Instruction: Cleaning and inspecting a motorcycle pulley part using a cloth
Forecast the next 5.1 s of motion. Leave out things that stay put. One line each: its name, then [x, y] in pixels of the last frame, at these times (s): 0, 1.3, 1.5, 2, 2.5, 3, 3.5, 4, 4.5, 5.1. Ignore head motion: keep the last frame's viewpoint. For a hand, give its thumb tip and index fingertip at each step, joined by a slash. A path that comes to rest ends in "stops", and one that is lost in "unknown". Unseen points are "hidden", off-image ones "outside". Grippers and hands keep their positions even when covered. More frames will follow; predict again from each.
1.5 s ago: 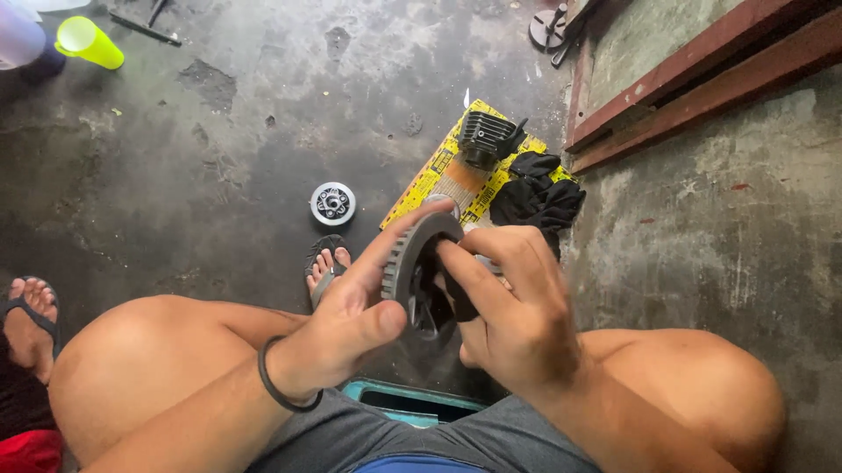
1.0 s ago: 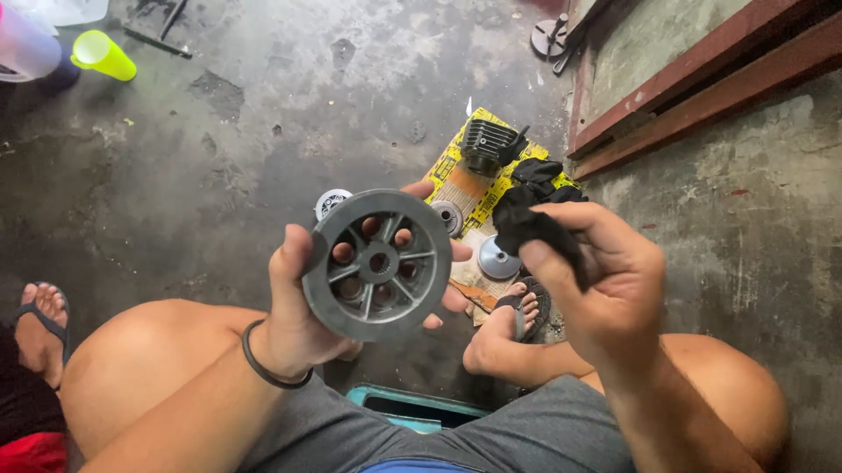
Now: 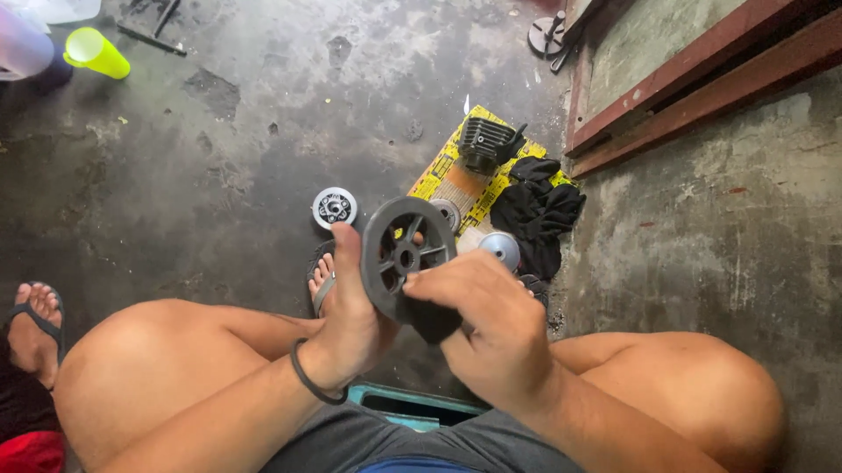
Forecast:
gray toothed metal pulley: [408, 259] [428, 247] [429, 244] [441, 236] [444, 241] [441, 243] [421, 247] [432, 252] [439, 253] [452, 265]
small black cloth: [432, 319] [493, 269] hidden hidden hidden [519, 278] [514, 219] [505, 256] [491, 271] [488, 249]
left hand: [332, 233]/[424, 236] [466, 309]/[389, 178] [467, 293]/[394, 176] [408, 255]/[352, 145] [416, 298]/[421, 221] [418, 306]/[423, 238] [348, 230]/[429, 217] [377, 246]/[438, 195] [444, 312]/[437, 189] [459, 336]/[441, 197]
right hand: [424, 305]/[414, 287] [501, 260]/[470, 243] [486, 252]/[469, 264] [505, 237]/[474, 238] [513, 236]/[475, 224] [508, 235]/[470, 231] [528, 246]/[507, 167] [482, 272]/[521, 235] [496, 286]/[493, 255] [480, 272]/[485, 233]

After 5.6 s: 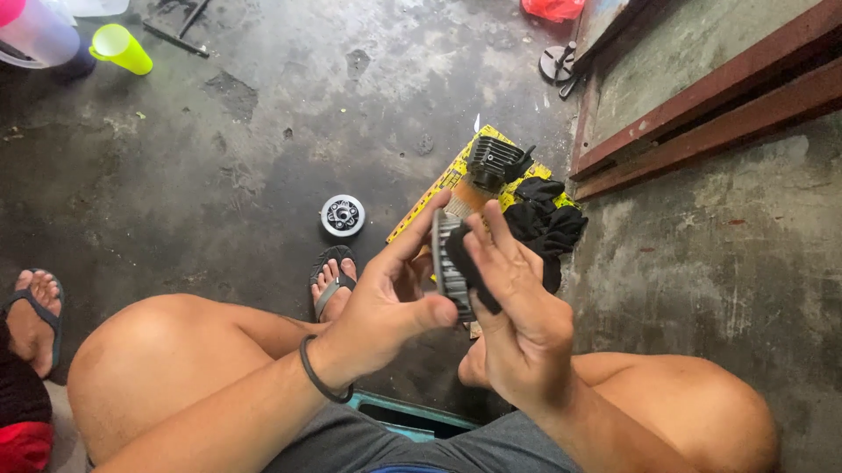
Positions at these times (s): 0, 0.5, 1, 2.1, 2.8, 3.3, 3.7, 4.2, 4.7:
gray toothed metal pulley: [451, 265] [423, 244] [428, 252] [443, 267] [451, 262] [430, 259] [454, 270] [426, 249] [445, 260]
small black cloth: [470, 265] [517, 270] [506, 265] [499, 250] [464, 273] [500, 266] [470, 259] [453, 284] [460, 294]
left hand: [455, 319]/[452, 199] [409, 253]/[419, 179] [399, 246]/[430, 189] [429, 289]/[452, 195] [449, 281]/[451, 209] [389, 241]/[451, 196] [433, 262]/[467, 215] [401, 229]/[436, 204] [429, 258]/[451, 210]
right hand: [467, 294]/[463, 243] [567, 248]/[537, 235] [546, 243]/[530, 218] [521, 257]/[511, 244] [475, 286]/[467, 271] [512, 274]/[508, 260] [479, 275]/[477, 260] [468, 315]/[452, 297] [472, 296]/[469, 274]

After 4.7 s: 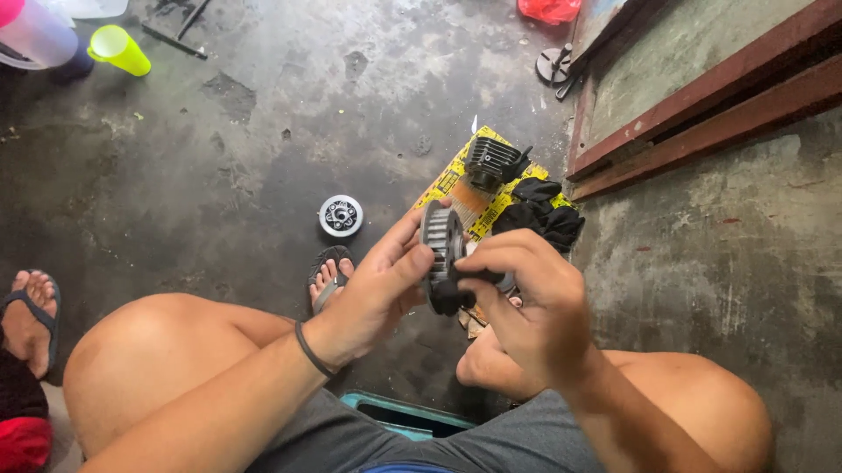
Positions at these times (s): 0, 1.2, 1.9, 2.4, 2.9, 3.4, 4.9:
gray toothed metal pulley: [442, 256] [459, 274] [440, 256] [445, 245] [459, 271] [444, 277] [444, 290]
small black cloth: [458, 289] [474, 263] [475, 273] [474, 274] [488, 262] [499, 272] [472, 296]
left hand: [426, 253]/[448, 206] [454, 327]/[462, 211] [437, 295]/[435, 188] [452, 298]/[440, 183] [451, 324]/[459, 213] [456, 333]/[460, 218] [467, 347]/[463, 227]
right hand: [469, 291]/[467, 268] [485, 279]/[483, 266] [482, 284]/[478, 268] [490, 276]/[489, 264] [487, 279]/[482, 250] [487, 286]/[501, 250] [444, 357]/[478, 315]

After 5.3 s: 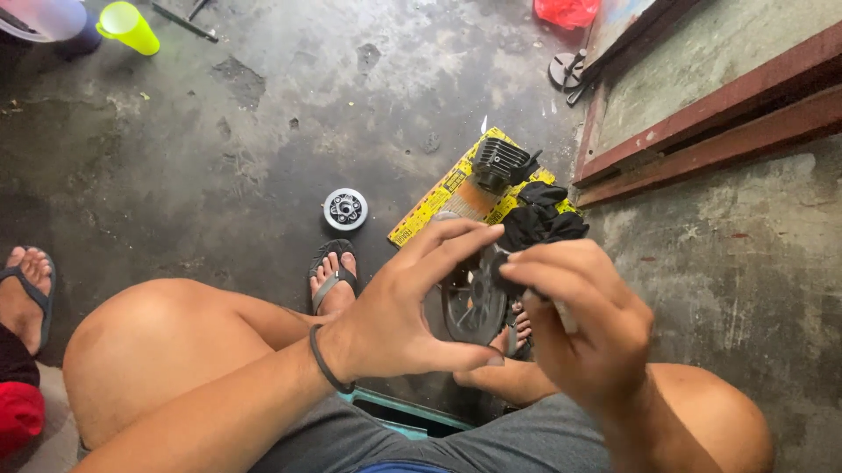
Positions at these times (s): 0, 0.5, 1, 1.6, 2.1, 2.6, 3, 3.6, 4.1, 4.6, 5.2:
gray toothed metal pulley: [476, 296] [488, 308] [486, 308] [486, 306] [486, 334] [480, 326] [483, 341] [419, 225] [455, 284] [455, 283] [457, 275]
small black cloth: [507, 276] [548, 262] [536, 277] [524, 297] [535, 329] [535, 330] [544, 342] [506, 311] [522, 266] [517, 281] [524, 268]
left hand: [489, 359]/[498, 234] [492, 388]/[499, 234] [488, 386]/[497, 233] [482, 381]/[497, 221] [462, 405]/[518, 272] [457, 394]/[514, 264] [447, 399]/[521, 289] [433, 269]/[456, 173] [462, 323]/[502, 246] [465, 324]/[496, 250] [468, 315]/[498, 239]
right hand: [522, 292]/[512, 274] [565, 278]/[564, 241] [551, 298]/[548, 266] [527, 325]/[522, 300] [522, 335]/[524, 324] [509, 352]/[521, 323] [509, 362]/[518, 328] [489, 325]/[484, 304] [514, 285]/[521, 262] [493, 297]/[500, 272] [501, 288]/[510, 262]

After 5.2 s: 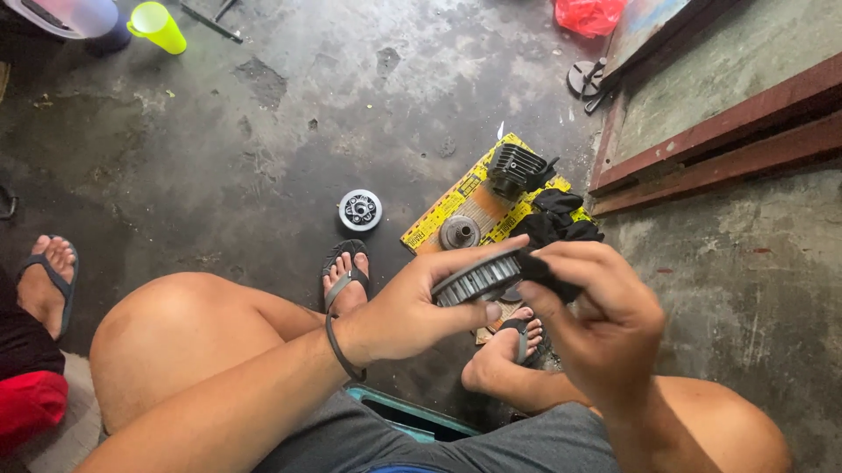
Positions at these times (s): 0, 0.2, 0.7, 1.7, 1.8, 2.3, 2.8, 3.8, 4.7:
small black cloth: [547, 275] [558, 269] [538, 284] [551, 289] [561, 279] [546, 287] [554, 283] [558, 286] [552, 250]
left hand: [488, 318]/[521, 244] [491, 319]/[521, 247] [472, 320]/[518, 243] [482, 323]/[514, 253] [484, 321]/[517, 253] [474, 337]/[523, 261] [476, 330]/[521, 247] [486, 321]/[511, 231] [486, 311]/[508, 236]
right hand: [523, 294]/[533, 268] [538, 283]/[551, 261] [506, 295]/[517, 264] [519, 292]/[529, 278] [531, 281]/[544, 266] [521, 298]/[529, 272] [527, 305]/[535, 262] [522, 296]/[535, 256] [548, 274]/[560, 252]

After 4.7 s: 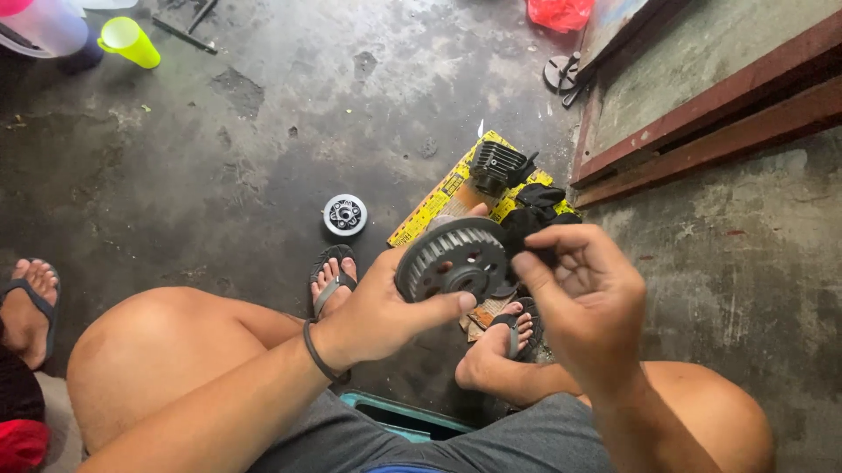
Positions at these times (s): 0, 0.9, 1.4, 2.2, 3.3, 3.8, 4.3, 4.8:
gray toothed metal pulley: [453, 263] [454, 267] [449, 259] [422, 238] [458, 284] [467, 286] [471, 297] [474, 301]
small black cloth: [526, 243] [540, 264] [509, 268] [474, 263] [484, 273] [501, 263] [522, 268] [494, 249]
left hand: [463, 307]/[482, 231] [457, 305]/[473, 246] [459, 292]/[469, 233] [388, 202]/[431, 160] [484, 343]/[488, 234] [493, 362]/[490, 218] [489, 357]/[498, 234] [487, 361]/[498, 243]
right hand: [523, 267]/[533, 245] [530, 290]/[542, 267] [510, 284]/[508, 266] [486, 298]/[485, 273] [474, 322]/[484, 266] [509, 268]/[501, 253] [507, 266]/[513, 255] [502, 269]/[508, 253]

